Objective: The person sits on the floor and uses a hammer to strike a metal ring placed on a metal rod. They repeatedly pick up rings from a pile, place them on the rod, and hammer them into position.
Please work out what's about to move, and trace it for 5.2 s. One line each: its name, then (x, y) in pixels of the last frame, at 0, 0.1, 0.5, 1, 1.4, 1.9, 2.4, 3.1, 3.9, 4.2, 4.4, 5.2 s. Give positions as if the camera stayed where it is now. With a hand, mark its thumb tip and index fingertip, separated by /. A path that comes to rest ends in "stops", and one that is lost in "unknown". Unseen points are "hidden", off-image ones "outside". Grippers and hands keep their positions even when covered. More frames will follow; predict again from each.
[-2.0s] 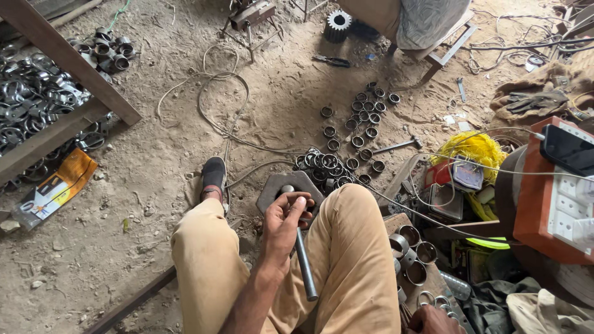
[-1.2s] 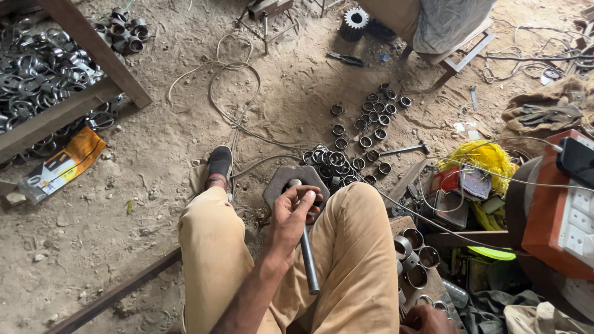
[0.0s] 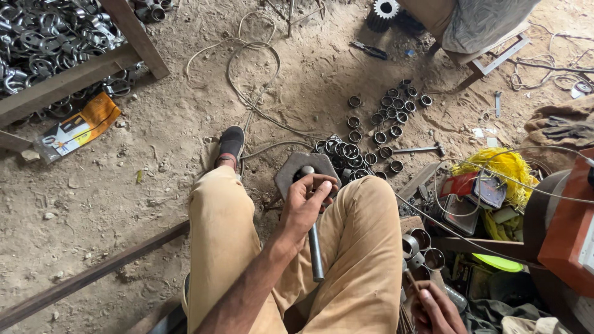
thin rusty metal rod: (413, 282) (411, 276) (376, 233) (379, 227) (379, 233) (365, 218) hidden hidden hidden hidden hidden hidden
small thin steel ring: hidden hidden hidden hidden hidden hidden hidden hidden hidden hidden outside (413, 281)
left hand: (330, 182)/(336, 181) (333, 185)/(339, 182) (368, 265)/(388, 206) (375, 265)/(394, 207) (378, 265)/(397, 205) (386, 253)/(369, 181) (379, 251)/(376, 195) (369, 222)/(373, 204) (360, 221)/(363, 208) (357, 219)/(360, 209) (357, 217)/(359, 207) (403, 304)/(417, 271)
right hand: (420, 291)/(409, 289) (417, 289)/(403, 278) (379, 246)/(375, 231) (382, 235)/(375, 226) (390, 232)/(378, 226) (401, 244)/(381, 231) (466, 292)/(454, 295) outside outside outside outside (409, 284)/(402, 283)

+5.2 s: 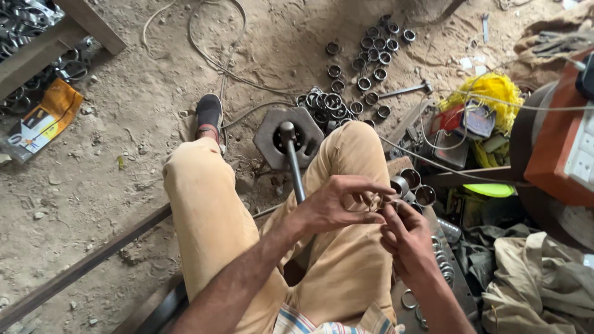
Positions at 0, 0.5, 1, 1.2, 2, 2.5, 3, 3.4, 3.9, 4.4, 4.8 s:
thin rusty metal rod: hidden hidden hidden hidden hidden (377, 148) (375, 150) (424, 175) hidden hidden hidden
small thin steel ring: (391, 203) (301, 127) (301, 130) (299, 130) (318, 137) (318, 147) (326, 152) (311, 146) (307, 144) (311, 152) (312, 149)
wide steel sleeve ring: hidden hidden hidden (414, 211) (404, 158) (356, 155) (364, 166) (407, 188) (416, 233) stops
wide steel sleeve ring: hidden hidden hidden hidden hidden hidden hidden hidden (431, 195) (431, 195) (432, 181)
left hand: (380, 224)/(393, 192) (318, 132)/(311, 116) (316, 136)/(309, 119) (316, 133)/(313, 120) (328, 141)/(329, 127) (327, 143)/(331, 136) (320, 148)/(335, 140) (311, 147)/(320, 134) (315, 142)/(317, 128) (315, 151)/(324, 137) (313, 148)/(325, 136)
right hand: (389, 208)/(382, 208) (381, 241)/(392, 224) (403, 224)/(411, 213) (413, 205)/(426, 192) (420, 161)/(418, 150) (372, 155)/(366, 147) (376, 156)/(366, 149) (419, 183)/(421, 174) (425, 234)/(422, 224) (448, 196)/(449, 190) (423, 177)/(431, 175)

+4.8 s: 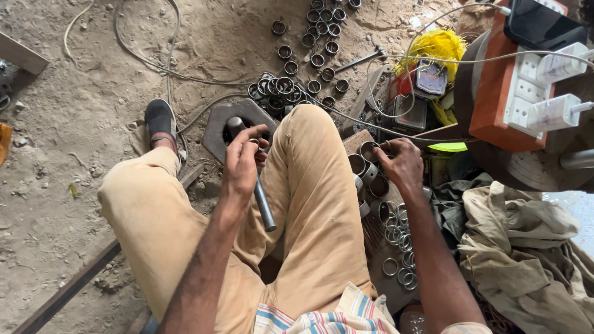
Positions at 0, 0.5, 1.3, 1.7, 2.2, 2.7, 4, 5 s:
thin rusty metal rod: hidden hidden hidden (328, 145) (326, 139) (328, 136) (332, 132) (331, 130)
small thin steel ring: (252, 144) (247, 146) (281, 172) (274, 155) (271, 151) (278, 142) (239, 124) (236, 130)
wide steel sleeve ring: (386, 152) (396, 167) (311, 160) (301, 144) (302, 140) (307, 133) (248, 102) (228, 103)
left hand: (252, 144)/(265, 128) (252, 141)/(259, 124) (307, 180)/(304, 154) (305, 161)/(290, 135) (303, 159)/(289, 125) (309, 155)/(295, 123) (255, 111)/(253, 97) (224, 105)/(236, 103)
right hand: (377, 149)/(385, 146) (406, 163)/(408, 164) (316, 156)/(313, 156) (309, 147)/(305, 139) (311, 143)/(307, 147) (314, 142)/(309, 138) (321, 136)/(320, 143) (318, 131)/(317, 137)

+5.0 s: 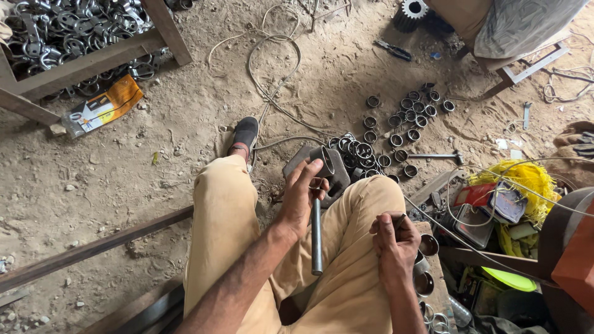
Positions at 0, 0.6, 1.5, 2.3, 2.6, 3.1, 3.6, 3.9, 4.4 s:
thin rusty metal rod: (397, 221) (399, 222) (393, 215) (390, 222) (399, 215) (399, 213) (392, 218) (390, 219) (385, 218)
small thin steel ring: (317, 186) (319, 187) hidden (367, 211) (376, 208) hidden hidden hidden hidden
wide steel sleeve ring: (321, 161) (325, 162) (360, 198) (359, 197) (344, 187) (371, 207) (365, 214) (364, 215) (355, 213)
left hand: (320, 164)/(326, 163) (320, 165)/(325, 169) (360, 202)/(369, 193) (349, 188)/(368, 197) (354, 196)/(345, 180) (358, 226)/(373, 191) (359, 209)/(369, 195) (359, 210)/(368, 199) (354, 211)/(361, 200)
right hand: (386, 216)/(381, 220) (381, 220)/(379, 223) (379, 220)/(382, 206) (374, 221)/(373, 222) (385, 215)/(382, 216) (388, 212)/(383, 215) (376, 215)/(373, 215) (373, 217)/(371, 218) (365, 215)/(362, 217)

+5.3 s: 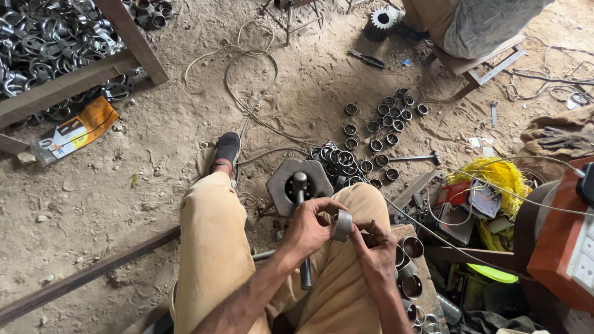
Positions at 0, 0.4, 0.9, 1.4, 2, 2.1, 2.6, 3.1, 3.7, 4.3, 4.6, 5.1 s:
wide steel sleeve ring: (343, 225) (349, 218) (366, 215) (362, 216) (360, 228) (366, 229) (361, 222) (346, 211) (347, 210) (344, 202) (335, 205) (320, 203)
left hand: (347, 228)/(348, 212) (347, 216)/(353, 205) (360, 211)/(368, 195) (357, 213)/(367, 200) (357, 224)/(364, 211) (360, 227)/(368, 214) (352, 211)/(360, 206) (345, 207)/(347, 196) (345, 202)/(349, 202) (340, 200)/(342, 198) (335, 198)/(343, 195) (320, 196)/(329, 184)
right hand: (351, 228)/(350, 226) (357, 226)/(355, 222) (368, 221)/(367, 222) (371, 217)/(365, 218) (366, 229)/(364, 227) (371, 228)/(367, 227) (382, 224)/(376, 224) (387, 223)/(381, 224) (389, 224)/(381, 224) (389, 224)/(382, 223) (390, 222)/(382, 223) (388, 231)/(382, 235)

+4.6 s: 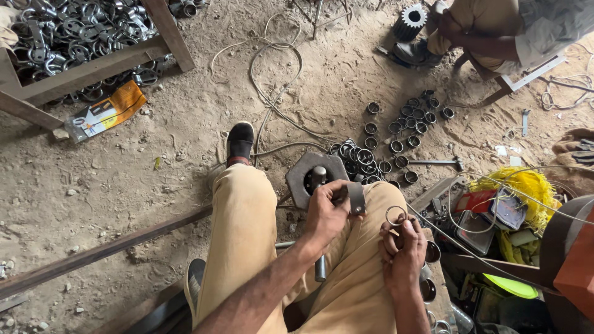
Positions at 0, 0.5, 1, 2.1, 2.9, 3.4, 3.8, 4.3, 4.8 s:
small thin steel ring: (396, 215) (395, 229) stops
wide steel sleeve ring: (354, 199) (339, 195) (326, 178) (348, 179) (309, 164) (303, 174) (285, 173) (288, 161) (295, 163)
left hand: (354, 192)/(362, 189) (339, 188)/(349, 177) (322, 181)/(324, 166) (343, 183)/(343, 166) (327, 164)/(308, 151) (317, 175)/(303, 160) (299, 174)/(281, 162) (297, 165)/(288, 155) (294, 160)/(292, 155)
right hand: (407, 221)/(400, 221) (404, 230)/(398, 233) (412, 240)/(411, 226) (408, 241)/(417, 228) (308, 220)/(303, 217) (320, 222)/(309, 226) (318, 228)/(310, 234) (309, 222)/(305, 233) (311, 221)/(304, 231)

